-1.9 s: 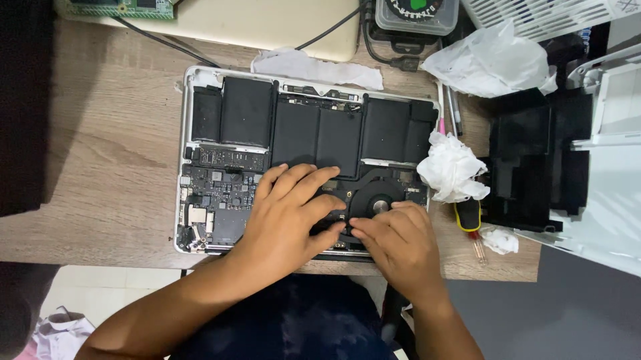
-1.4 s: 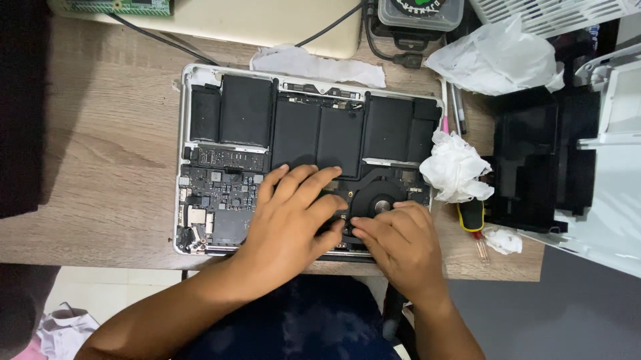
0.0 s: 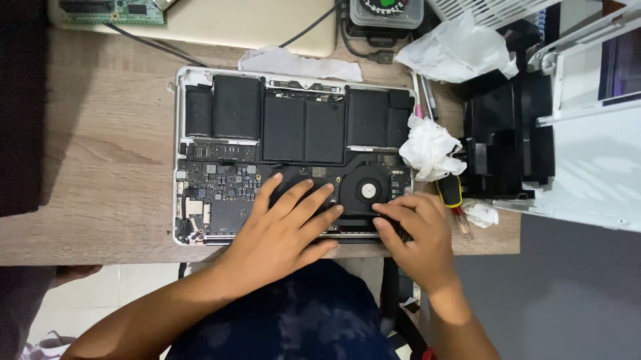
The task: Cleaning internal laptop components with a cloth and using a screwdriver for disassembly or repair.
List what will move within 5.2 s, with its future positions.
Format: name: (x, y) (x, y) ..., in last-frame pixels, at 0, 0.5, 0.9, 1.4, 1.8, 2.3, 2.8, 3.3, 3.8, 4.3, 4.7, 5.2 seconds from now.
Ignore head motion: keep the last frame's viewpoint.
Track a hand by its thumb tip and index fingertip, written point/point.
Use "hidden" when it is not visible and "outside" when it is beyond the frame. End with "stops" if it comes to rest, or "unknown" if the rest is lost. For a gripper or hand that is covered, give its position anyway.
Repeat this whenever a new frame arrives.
open silver laptop with exposed internals: (294, 158) (294, 158) (294, 158) (294, 158) (294, 158) (294, 158) (303, 166) (306, 169) (303, 170) (303, 171) (302, 170) (297, 170)
crumpled white tissue wad: (431, 150) (431, 150) (431, 150) (431, 150) (431, 150) (431, 150) (431, 150) (431, 150) (431, 150) (431, 150) (427, 145) (362, 127)
left hand: (336, 244)/(339, 208) (334, 239)/(329, 207) (333, 238)/(330, 209) (334, 239)/(333, 209) (311, 246)/(335, 226) (222, 149)/(232, 135) (201, 82)/(201, 74) (206, 83)/(207, 76) (184, 69)/(196, 72) (201, 79)/(192, 79) (181, 65)/(194, 68) (205, 88)/(207, 80)
right hand: (378, 218)/(376, 205) (390, 212)/(388, 207) (401, 206)/(399, 198) (395, 205)/(399, 196) (399, 208)/(398, 194) (419, 195)/(417, 185) (387, 118)/(398, 89) (383, 114)/(393, 90) (382, 118)/(390, 91) (384, 122)/(390, 92) (400, 159)/(414, 114) (349, 129)/(345, 98)

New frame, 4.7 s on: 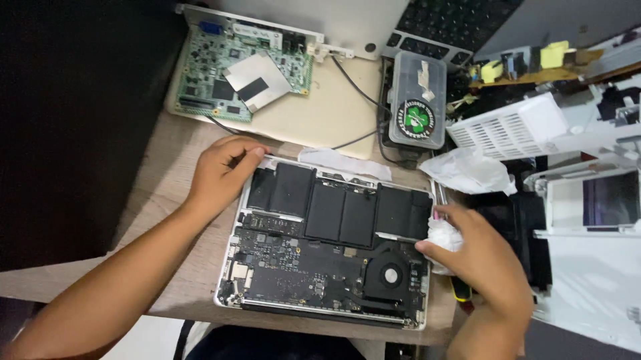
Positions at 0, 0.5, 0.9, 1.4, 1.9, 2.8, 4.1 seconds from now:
crumpled white tissue wad: (444, 238) (390, 215) (398, 204) (393, 211) (386, 198) (391, 199) (474, 209)
left hand: (260, 151)/(268, 152) (273, 169)/(276, 163) (272, 165)/(275, 161) (275, 167)/(276, 162) (271, 165)/(275, 161) (280, 182)/(278, 154) (277, 174)/(271, 154)
right hand: (421, 247)/(433, 210) (380, 215)/(378, 189) (375, 210)/(376, 191) (370, 205)/(378, 195) (371, 190)/(373, 187) (370, 193)/(377, 173) (357, 180)/(370, 179)

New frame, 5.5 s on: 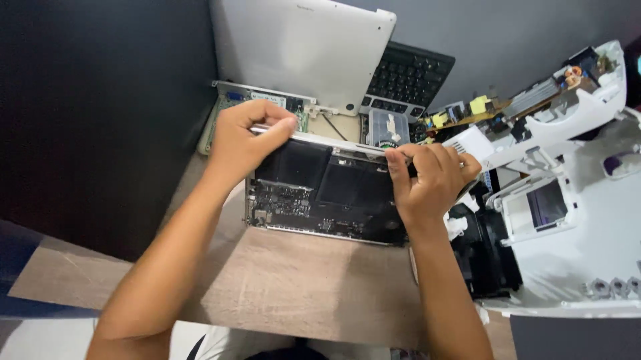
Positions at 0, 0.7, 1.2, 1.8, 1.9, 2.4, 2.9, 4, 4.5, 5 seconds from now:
left hand: (294, 124)/(294, 118) (336, 177)/(317, 140) (333, 190)/(335, 135) (333, 193)/(328, 144) (333, 193)/(328, 144) (366, 175)/(335, 147) (347, 151)/(334, 150) (356, 161)/(352, 159) (360, 172)/(346, 160) (364, 181)/(345, 156)
right hand: (386, 152)/(400, 158) (379, 172)/(400, 153) (378, 181)/(403, 153) (379, 180)/(404, 150) (380, 179)/(404, 149) (379, 182)/(405, 156) (379, 184)/(407, 159) (379, 188)/(405, 168) (378, 190)/(404, 169) (400, 168)/(402, 163)

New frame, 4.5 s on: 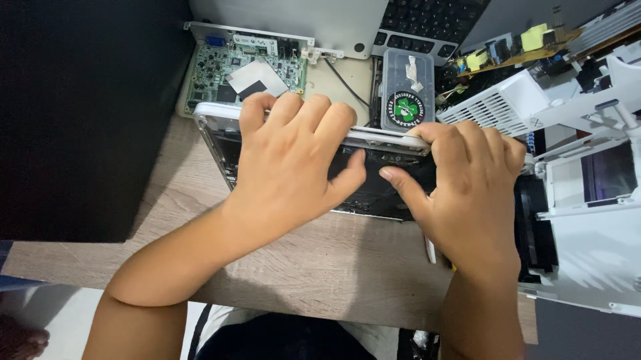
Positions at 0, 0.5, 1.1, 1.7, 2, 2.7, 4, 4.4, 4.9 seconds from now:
left hand: (357, 149)/(337, 132) (366, 156)/(337, 126) (368, 152)/(339, 116) (366, 153)/(337, 120) (368, 156)/(336, 120) (392, 164)/(333, 132) (375, 166)/(332, 125) (373, 166)/(334, 126) (373, 171)/(333, 131)
right hand: (382, 171)/(420, 141) (413, 141)/(418, 132) (391, 144)/(419, 125) (408, 132)/(411, 126) (411, 131)/(412, 128) (399, 159)/(415, 134) (411, 156)/(410, 142) (394, 151)/(408, 152) (396, 158)/(409, 161)

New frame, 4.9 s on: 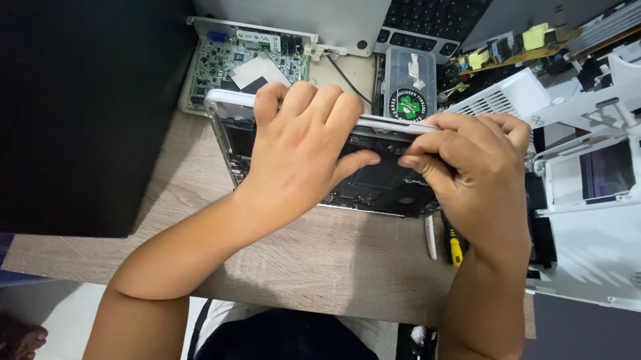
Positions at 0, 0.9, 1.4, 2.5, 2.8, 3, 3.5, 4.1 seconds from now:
right hand: (401, 150)/(414, 153) (401, 168)/(412, 165) (372, 151)/(404, 154) (414, 155)/(424, 161) (409, 177)/(424, 180) (403, 180)/(429, 180) (407, 146)/(415, 138) (426, 162)/(422, 151)

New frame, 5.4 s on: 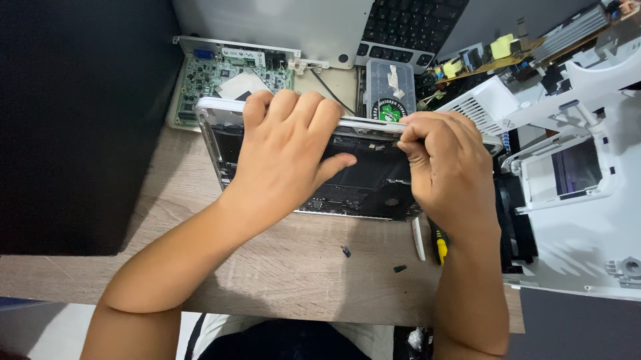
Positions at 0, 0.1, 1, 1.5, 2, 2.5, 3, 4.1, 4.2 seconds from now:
left hand: (352, 163)/(322, 127) (352, 162)/(324, 125) (352, 162)/(322, 125) (339, 162)/(338, 121) (339, 157)/(330, 147) (338, 133)/(340, 138) (275, 131)/(297, 142) (302, 143)/(298, 105) (301, 140)/(298, 113)
right hand: (409, 133)/(411, 144) (406, 135)/(408, 139) (396, 148)/(398, 135) (399, 156)/(395, 131) (400, 158)/(392, 128) (401, 157)/(393, 126) stops

